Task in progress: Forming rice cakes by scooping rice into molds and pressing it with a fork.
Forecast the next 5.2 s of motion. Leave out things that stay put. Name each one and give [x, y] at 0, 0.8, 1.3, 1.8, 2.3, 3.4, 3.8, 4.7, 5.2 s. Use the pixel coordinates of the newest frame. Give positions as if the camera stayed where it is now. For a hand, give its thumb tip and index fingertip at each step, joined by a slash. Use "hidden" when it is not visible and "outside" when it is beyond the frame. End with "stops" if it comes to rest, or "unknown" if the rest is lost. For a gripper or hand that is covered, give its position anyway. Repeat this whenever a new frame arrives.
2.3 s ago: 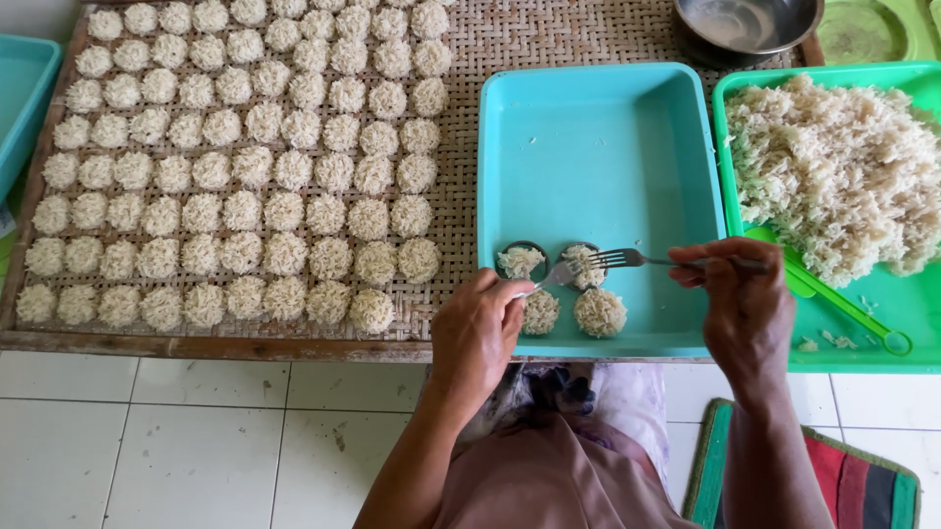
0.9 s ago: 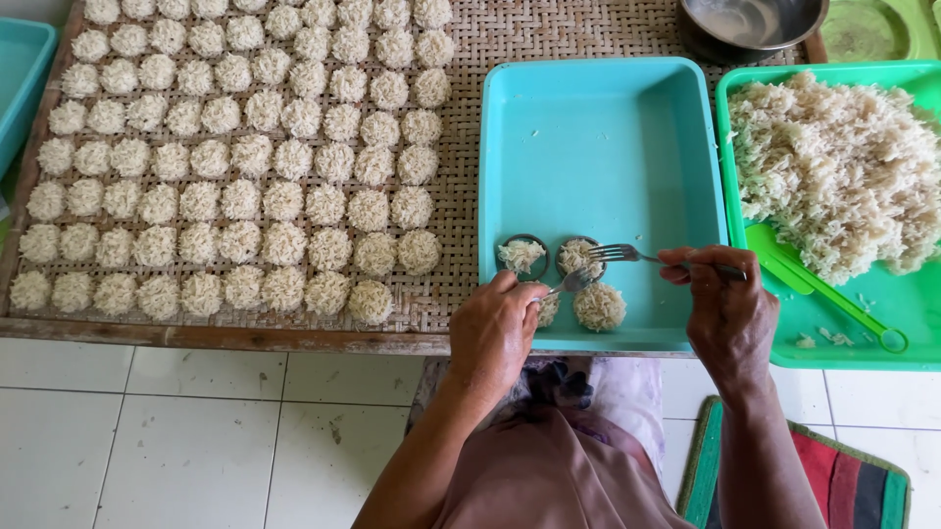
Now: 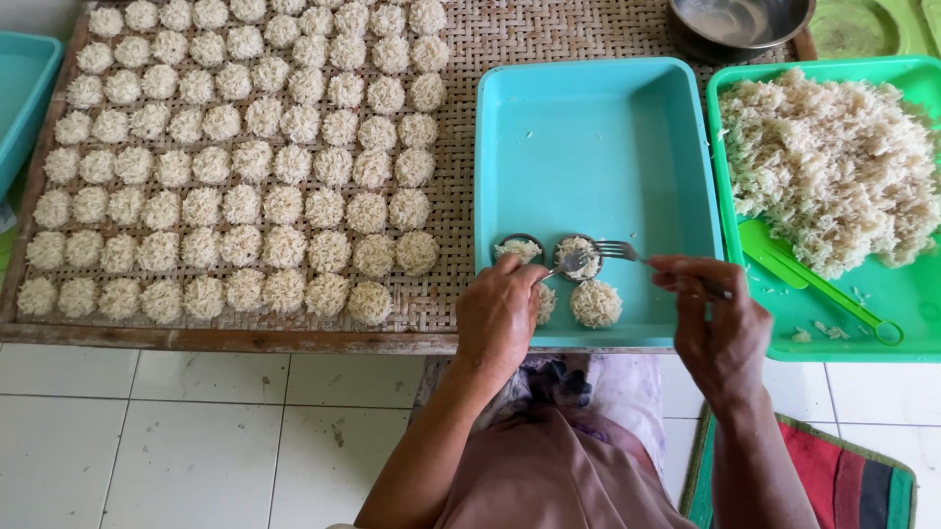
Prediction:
metal fork: [550, 275] [525, 281] [526, 283] [528, 282] [532, 293] [540, 291] [514, 285] [484, 285] [474, 282]
metal fork: [653, 263] [635, 262] [632, 260] [648, 259] [636, 274] [657, 276] [657, 279] [569, 283] [570, 259]
left hand: [532, 288]/[540, 275] [510, 297]/[515, 283] [512, 296]/[516, 282] [513, 297]/[513, 283] [515, 307]/[518, 296] [519, 305]/[524, 291] [494, 292]/[498, 287] [469, 302]/[473, 288] [455, 302]/[461, 286]
right hand: [691, 272]/[680, 271] [670, 267]/[661, 274] [661, 268]/[667, 264] [685, 267]/[690, 265] [672, 278]/[672, 278] [698, 279]/[704, 278] [701, 281]/[705, 275] [591, 283]/[586, 286] [600, 256]/[597, 260]

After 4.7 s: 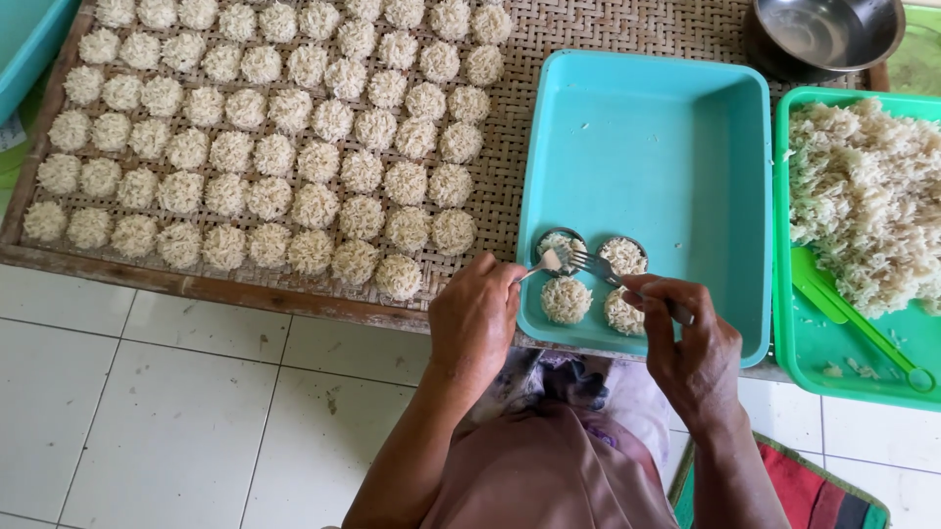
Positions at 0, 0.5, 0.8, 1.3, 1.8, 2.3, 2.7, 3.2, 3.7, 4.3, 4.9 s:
metal fork: [529, 273] [523, 269] [504, 274] [536, 278] [540, 275] [527, 266] [532, 265] [527, 264] [531, 270] [531, 269] [521, 269]
metal fork: [628, 287] [633, 263] [650, 255] [651, 262] [639, 258] [644, 260] [634, 258] [651, 264] [654, 264] [651, 266] [631, 253]
left hand: [511, 289]/[517, 275] [500, 286]/[508, 271] [484, 295]/[487, 278] [518, 292]/[524, 279] [517, 293]/[524, 279] [510, 278]/[517, 267] [513, 282]/[518, 270] [508, 280]/[512, 264] [515, 283]/[520, 272] [516, 284]/[521, 270] [497, 284]/[505, 271]
right hand: [651, 291]/[647, 293] [667, 264]/[663, 268] [704, 256]/[713, 255] [704, 260]/[717, 259] [687, 260]/[683, 262] [697, 265]/[691, 270] [664, 262]/[661, 267] [679, 271]/[692, 270] [697, 271]/[688, 271] [687, 277]/[697, 271] [665, 259]/[659, 260]

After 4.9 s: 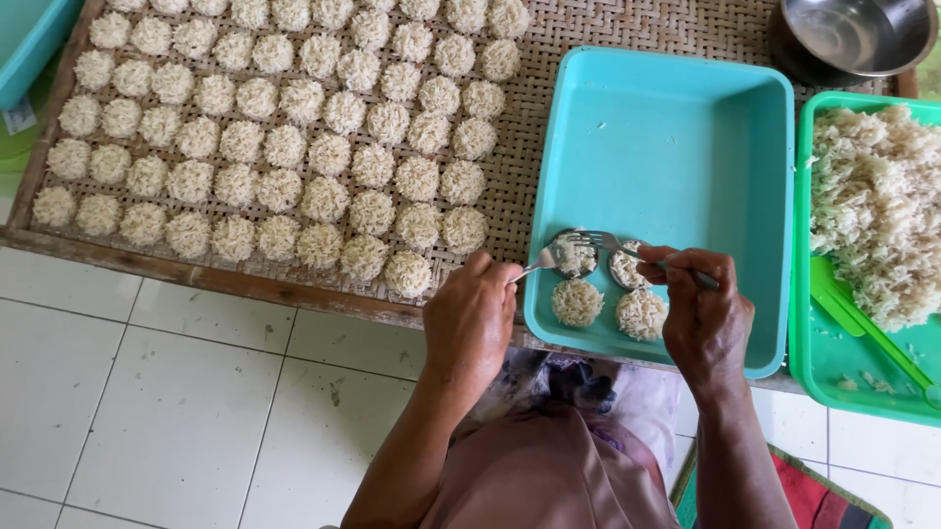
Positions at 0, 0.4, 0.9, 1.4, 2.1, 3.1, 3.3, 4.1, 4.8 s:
metal fork: [528, 270] [531, 265] [531, 266] [532, 272] [529, 283] [538, 284] [535, 281] [522, 267] [497, 265]
metal fork: [641, 257] [641, 261] [653, 262] [635, 266] [654, 275] [644, 284] [660, 271] [626, 258] [622, 263]
left hand: [503, 286]/[511, 272] [511, 282]/[517, 268] [510, 282]/[516, 270] [512, 286]/[518, 273] [509, 300]/[513, 290] [522, 296]/[529, 285] [518, 295]/[523, 284] [505, 282]/[509, 270] [479, 285]/[481, 270]
right hand: [676, 264]/[670, 265] [680, 268]/[677, 270] [697, 269]/[691, 271] [664, 272]/[663, 272] [696, 287]/[704, 284] [678, 283]/[669, 285] [704, 278]/[695, 278] [664, 262]/[655, 264] [661, 262]/[668, 262]

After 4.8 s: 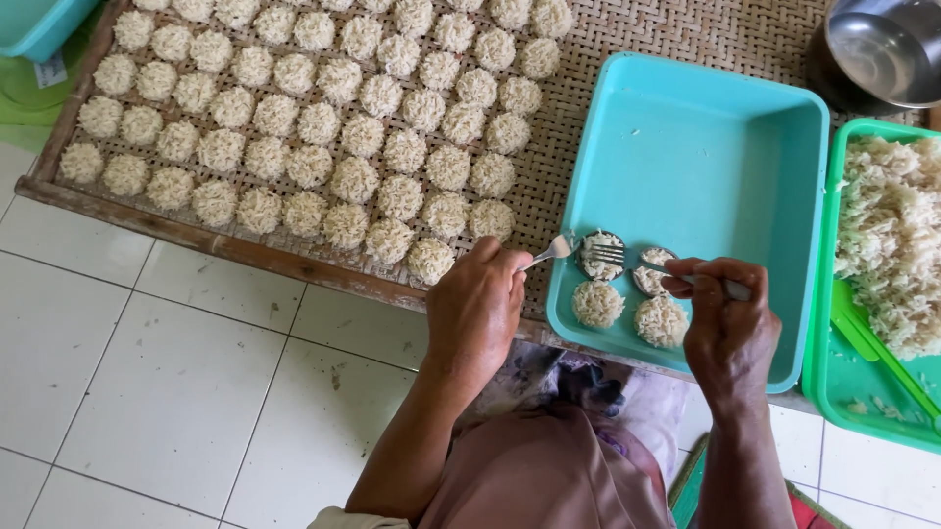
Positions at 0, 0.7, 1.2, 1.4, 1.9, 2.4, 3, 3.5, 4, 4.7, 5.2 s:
metal fork: [535, 260] [557, 275] [561, 278] [558, 276] [556, 267] [547, 263] [573, 272] [548, 256] [559, 262] [565, 267] [559, 274]
metal fork: [662, 269] [678, 274] [683, 273] [697, 276] [687, 279] [682, 280] [720, 266] [675, 245] [683, 248] [704, 266] [699, 262]
left hand: [514, 278]/[519, 263] [537, 286]/[542, 275] [540, 290]/[547, 281] [539, 287]/[544, 276] [536, 283]/[541, 270] [525, 280]/[526, 265] [554, 284]/[558, 272] [526, 277]/[531, 257] [537, 276]/[538, 267] [546, 283]/[546, 269] [537, 291]/[542, 276]
right hand: [701, 272]/[710, 272] [730, 278]/[735, 276] [724, 274]/[733, 274] [744, 281]/[750, 282] [728, 284]/[744, 284] [733, 274]/[746, 276] [776, 261]/[789, 263] [726, 221]/[724, 226] [742, 230]/[748, 225] [764, 254]/[763, 256] [758, 258]/[759, 262]

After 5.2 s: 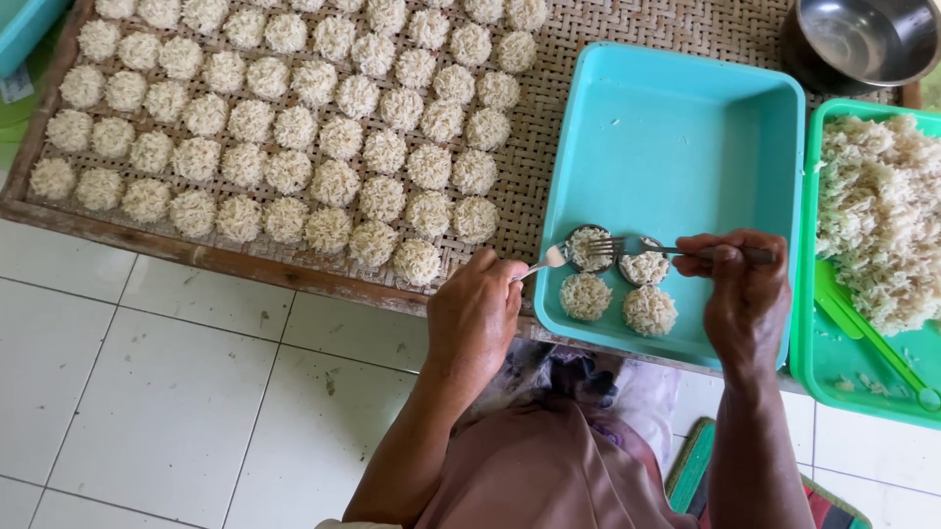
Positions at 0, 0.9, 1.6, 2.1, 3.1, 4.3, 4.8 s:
metal fork: [534, 269] [531, 266] [537, 266] [545, 268] [529, 267] [794, 299] [896, 364]
metal fork: [670, 250] [682, 262] [675, 263] [693, 250] [644, 257] [757, 300] [851, 369]
green plastic spatula: [869, 334] [869, 334] [869, 334] [869, 334] [869, 334] [916, 338] outside
left hand: [513, 287]/[517, 272] [509, 285]/[514, 271] [516, 283]/[519, 269] [527, 285]/[530, 272] [509, 281]/[515, 268] [765, 310]/[772, 329] [873, 375]/[865, 394]
right hand: [726, 242]/[727, 246] [746, 255]/[751, 256] [724, 262]/[729, 260] [742, 262]/[750, 257] [685, 257]/[679, 256] [923, 359]/[935, 344] outside

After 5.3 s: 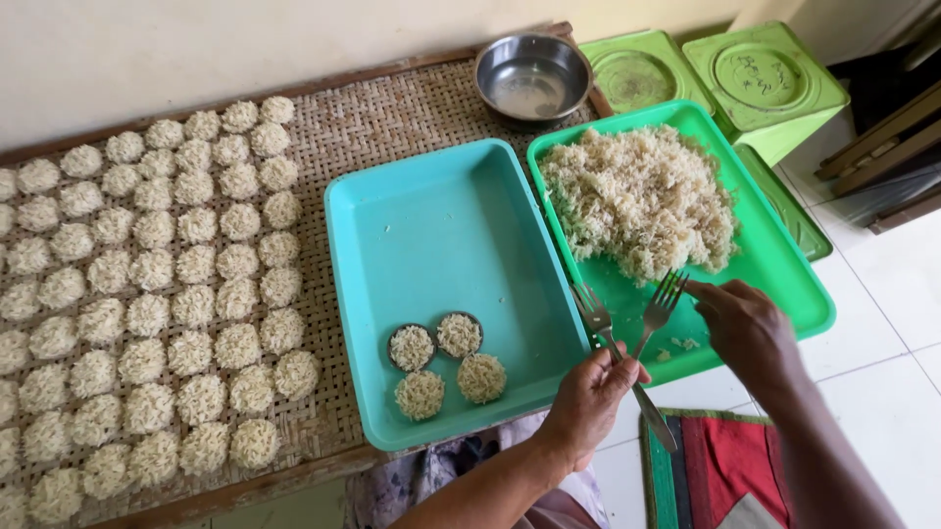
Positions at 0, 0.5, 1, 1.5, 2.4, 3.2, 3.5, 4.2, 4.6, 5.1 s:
metal fork: [641, 342] [641, 334] [633, 337] [610, 347] [471, 330] [379, 340] [373, 345] [359, 347] [322, 352] [304, 362]
metal fork: [622, 366] [621, 361] [615, 362] [591, 373] [448, 358] [366, 372] [362, 374] [349, 379] [312, 388] [294, 395]
green plastic spatula: [685, 287] [700, 245] [712, 204] [660, 284] stops
small clump of sticky rice: hidden hidden hidden hidden hidden [715, 189] [708, 190] [728, 181] [520, 269] [386, 349]
left hand: [632, 367]/[639, 373] [633, 359]/[639, 380] [625, 358]/[633, 370] [599, 371]/[620, 373] [453, 368]/[472, 328] [370, 383]/[394, 349] [366, 385]/[390, 355] [348, 388]/[378, 355] [315, 395]/[339, 359] [300, 397]/[327, 387]
right hand: [703, 311]/[683, 282] [696, 254]/[695, 239] [729, 216]/[723, 212] [663, 249]/[656, 238] [698, 163]/[695, 160] [690, 189]/[716, 179] [678, 202]/[701, 175] [747, 173]/[739, 172] [534, 258]/[519, 244] [398, 341]/[381, 346]

